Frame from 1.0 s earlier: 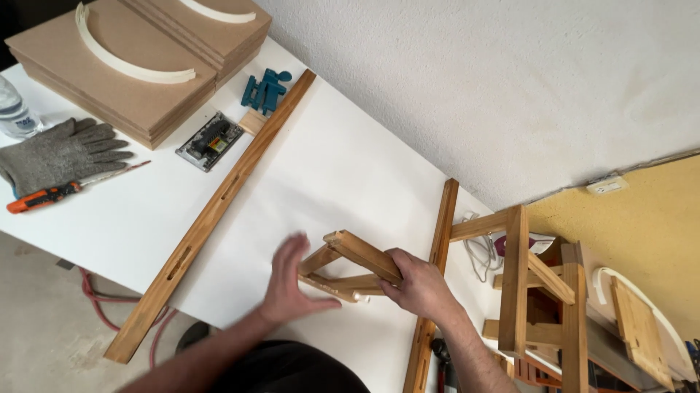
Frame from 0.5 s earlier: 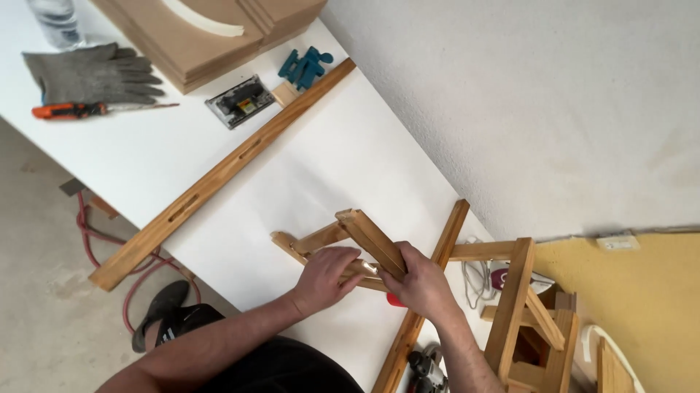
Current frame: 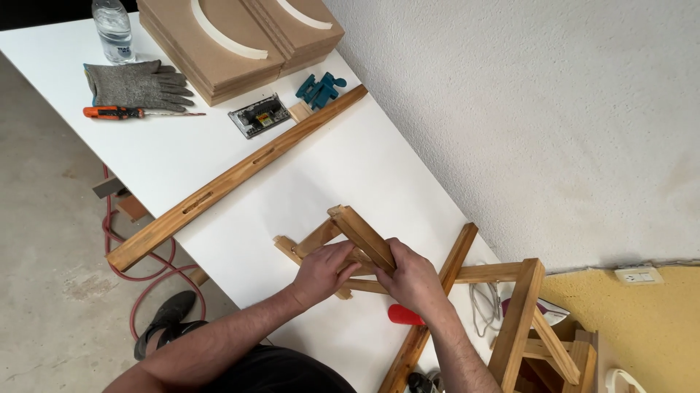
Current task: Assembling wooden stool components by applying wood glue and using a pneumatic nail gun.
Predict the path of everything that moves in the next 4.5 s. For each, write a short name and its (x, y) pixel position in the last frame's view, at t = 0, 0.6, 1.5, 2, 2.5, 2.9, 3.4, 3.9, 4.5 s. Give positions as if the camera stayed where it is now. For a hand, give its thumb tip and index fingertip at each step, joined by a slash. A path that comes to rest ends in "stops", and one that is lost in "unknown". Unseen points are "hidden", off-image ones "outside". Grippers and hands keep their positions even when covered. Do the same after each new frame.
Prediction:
left hand: (357, 265)/(354, 248) (359, 267)/(358, 246) (357, 266)/(357, 245) (345, 233)/(347, 217) (353, 229)/(336, 232) (351, 229)/(353, 208) (348, 230)/(350, 216) (351, 230)/(356, 212) (356, 229)/(366, 193)
right hand: (381, 275)/(383, 251) (377, 271)/(383, 247) (373, 264)/(380, 242) (368, 258)/(383, 245) (367, 257)/(383, 247) (369, 256)/(384, 243) (365, 264)/(379, 238) (386, 276)/(393, 252) (382, 272)/(392, 249)

